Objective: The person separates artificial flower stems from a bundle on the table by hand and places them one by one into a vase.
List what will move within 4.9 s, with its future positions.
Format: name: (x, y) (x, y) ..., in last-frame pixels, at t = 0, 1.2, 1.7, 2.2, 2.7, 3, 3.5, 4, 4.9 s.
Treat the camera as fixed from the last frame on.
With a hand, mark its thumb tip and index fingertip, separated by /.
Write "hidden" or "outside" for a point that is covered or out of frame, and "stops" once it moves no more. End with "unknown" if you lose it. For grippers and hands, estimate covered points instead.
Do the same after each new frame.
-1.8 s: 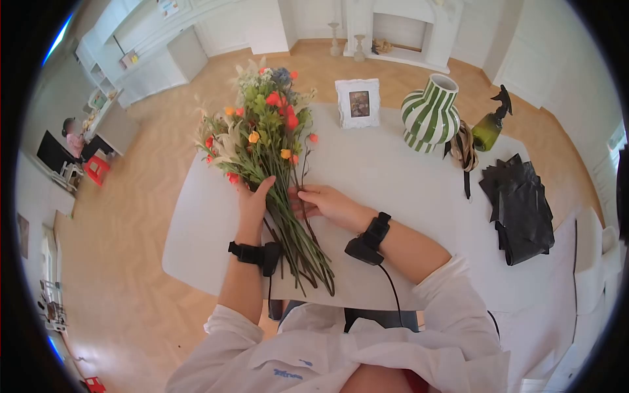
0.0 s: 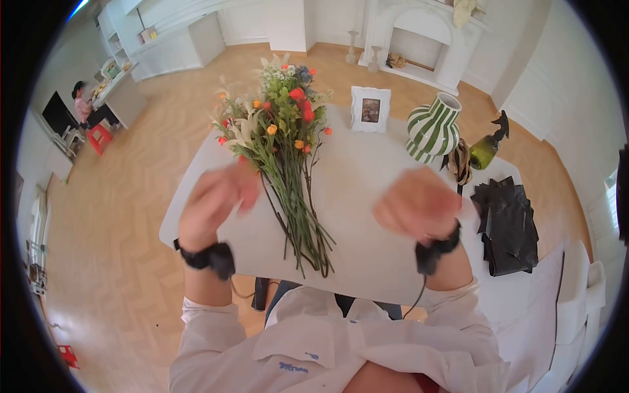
brown branch with red and orange blossoms: (309, 182) (330, 170) (329, 177) (323, 174) (330, 171) (332, 174) (331, 175) (318, 176) (324, 174)
left hand: (204, 194)/(227, 187) (257, 150)/(231, 142) (262, 156)/(260, 157) (270, 159)/(266, 150) (279, 159)/(270, 149) (279, 163)/(270, 150) (281, 160)/(270, 147) (285, 157)/(279, 146) (287, 160)/(281, 151)
right hand: (452, 200)/(417, 235) (327, 169)/(327, 167) (308, 172)/(312, 173) (307, 168)/(308, 171) (332, 159)/(332, 163) (327, 172)/(335, 170) (321, 188)/(333, 178) (312, 189)/(311, 181) (322, 185)/(319, 177)

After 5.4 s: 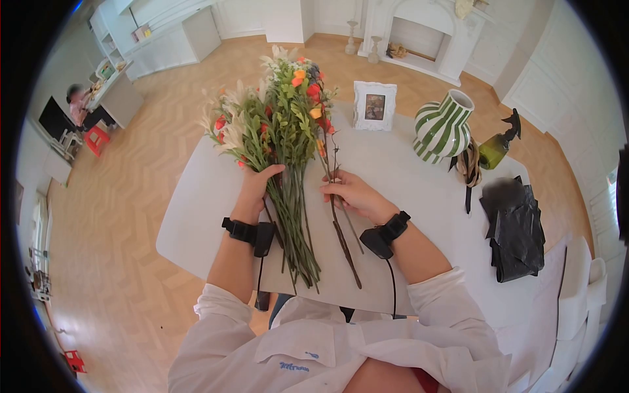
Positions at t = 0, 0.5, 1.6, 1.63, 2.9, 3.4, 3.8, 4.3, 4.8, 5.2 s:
brown branch with red and orange blossoms: (330, 177) (335, 170) (323, 182) (323, 184) (336, 190) stops
leafy stem with tiny white flowers: hidden hidden (314, 149) (317, 151) (337, 147) stops
white lily stem: hidden hidden hidden hidden (274, 155) (279, 158) (281, 159) (282, 159) (283, 159) (297, 158)
left hand: (281, 166)/(270, 151) (264, 162)/(254, 152) (262, 162)/(253, 153) (262, 163)/(253, 153) (266, 162)/(261, 151) (261, 166)/(266, 160) (272, 169)/(268, 157) (270, 172)/(266, 154) (271, 173)/(269, 159) (270, 172)/(272, 161)
right hand: (322, 186)/(323, 184) (333, 169)/(330, 179) (317, 178)/(312, 191) (317, 179)/(313, 194) (313, 185)/(315, 180) (297, 194)/(290, 181) (295, 202)/(285, 186) (293, 201)/(283, 190) (296, 196)/(284, 184) (309, 177)/(298, 162)

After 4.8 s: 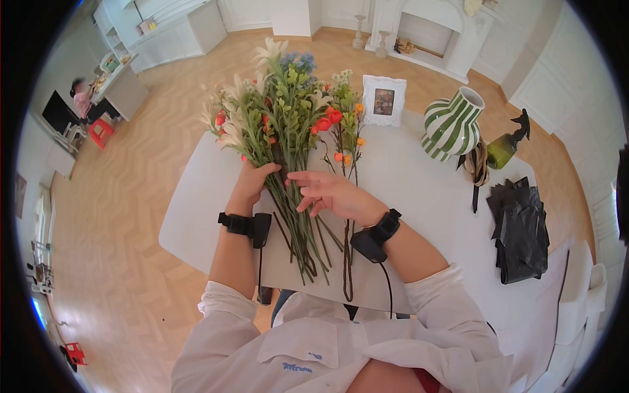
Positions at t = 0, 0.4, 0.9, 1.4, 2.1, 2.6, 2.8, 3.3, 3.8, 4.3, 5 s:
bundle of artificial flowers: (278, 153) (276, 154) (275, 153) (278, 153) (278, 154) (280, 155) (280, 157) (281, 157) (281, 158) (281, 157) (292, 159)
white lily stem: (290, 153) (304, 152) (316, 148) (330, 158) (350, 161) (351, 154) stops
brown branch with red and orange blossoms: hidden hidden hidden (279, 163) (279, 166) (283, 167) (283, 166) (287, 171) (303, 177) (318, 164) (325, 177)
left hand: (277, 166)/(275, 152) (276, 165)/(278, 154) (272, 162)/(274, 150) (272, 162)/(274, 152) (272, 155)/(269, 149) (275, 158)/(272, 150) (270, 162)/(272, 154) (269, 161)/(272, 156) (268, 155)/(268, 151) (262, 152)/(263, 147) (272, 154)/(276, 154)
right hand: (302, 192)/(290, 178) (317, 172)/(305, 156) (324, 170)/(314, 151) (332, 182)/(341, 178) (352, 197)/(355, 188) (331, 181)/(340, 157) (298, 202)/(297, 178) (285, 214)/(284, 204) (297, 191)/(304, 179) (314, 178)/(307, 179) (337, 201)/(334, 196)

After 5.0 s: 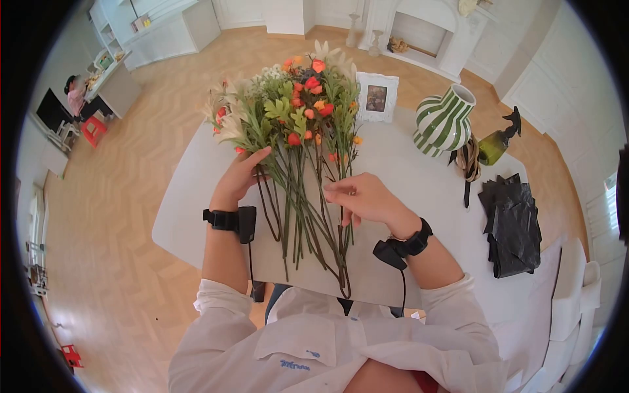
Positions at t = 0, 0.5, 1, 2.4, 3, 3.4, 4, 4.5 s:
brown branch with red and orange blossoms: (255, 162) (254, 164) (247, 159) (242, 162) (245, 151) (217, 133) (229, 139) (272, 162)
left hand: (266, 148)/(269, 148) (271, 156)/(266, 157) (250, 157)/(238, 157) (258, 146)/(252, 144) (254, 144)/(247, 140) (230, 129)/(226, 120) (247, 141)/(225, 124) (279, 169)/(260, 155)
right hand: (331, 194)/(327, 189) (335, 188)/(349, 170) (337, 193)/(345, 169) (339, 192)/(346, 169) (339, 191)/(347, 168) (339, 191)/(346, 169) (340, 192)/(347, 168) (341, 184)/(348, 167)

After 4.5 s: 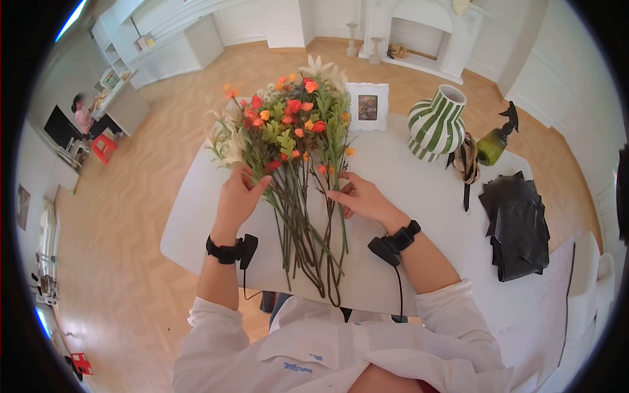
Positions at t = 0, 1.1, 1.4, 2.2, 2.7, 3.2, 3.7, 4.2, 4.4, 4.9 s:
bundle of artificial flowers: (291, 165) (275, 169) (264, 170) (259, 178) stops
brown branch with red and orange blossoms: (328, 195) (295, 197) (300, 204) stops
white lily stem: (335, 159) (302, 162) (316, 167) (310, 157) (336, 137) (300, 152) (286, 146) (542, 65) (563, 65) (599, 95)
blue flower stem with green leaves: hidden hidden hidden (313, 141) (313, 141) (314, 147) (283, 159) (286, 132) (282, 128) (217, 76)
left hand: (271, 183)/(255, 170) (282, 200)/(262, 177) (269, 202)/(245, 181) (319, 204)/(314, 186) (307, 186)/(308, 176) (308, 156)/(315, 160) (332, 175)/(335, 174) (311, 158)/(313, 136) (310, 160)/(311, 134) (279, 130)/(282, 94)
right hand: (331, 195)/(341, 177) (304, 202)/(307, 167) (318, 197)/(323, 167) (308, 180)/(309, 151) (332, 185)/(333, 132) (307, 207)/(306, 152) (312, 248)/(302, 160) (519, 91)/(535, 45) (549, 60)/(563, 46) unknown

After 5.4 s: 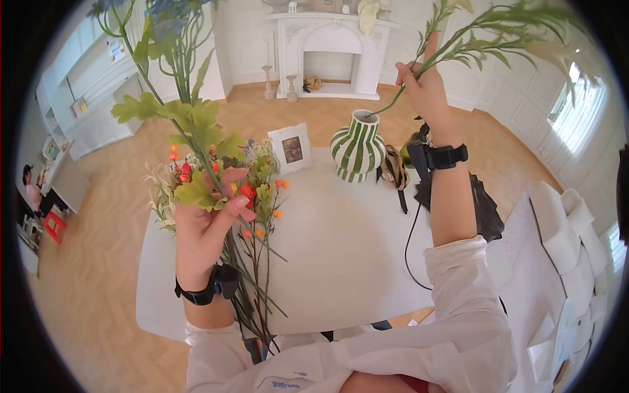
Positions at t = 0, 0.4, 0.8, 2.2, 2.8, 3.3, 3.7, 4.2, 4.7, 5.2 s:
white lily stem: (429, 65) (393, 73) (394, 75) (360, 85) (351, 94) stops
brown branch with red and orange blossoms: hidden hidden hidden hidden hidden hidden hidden (210, 209) (199, 200) (175, 169)
blue flower stem with green leaves: (202, 159) (194, 161) (192, 164) (197, 168) (160, 192) (300, 182) (468, 152) (484, 71) (394, 90) (391, 81)
left hand: (240, 198)/(237, 175) (234, 199)/(228, 176) (234, 201)/(227, 182) (238, 201)/(233, 189) (232, 221)/(219, 209) (296, 242)/(301, 216) (231, 198)/(221, 172) (212, 206)/(186, 186) (203, 195)/(188, 180) (175, 168)/(180, 157)
right hand: (402, 65)/(437, 38) (368, 87)/(379, 76) (362, 90)/(376, 74) (357, 114)/(363, 93) (400, 121)/(400, 94) (310, 189)/(300, 156) (504, 112)/(481, 103) (509, 64)/(497, 54) (391, 81)/(398, 82) (393, 77)/(396, 79)

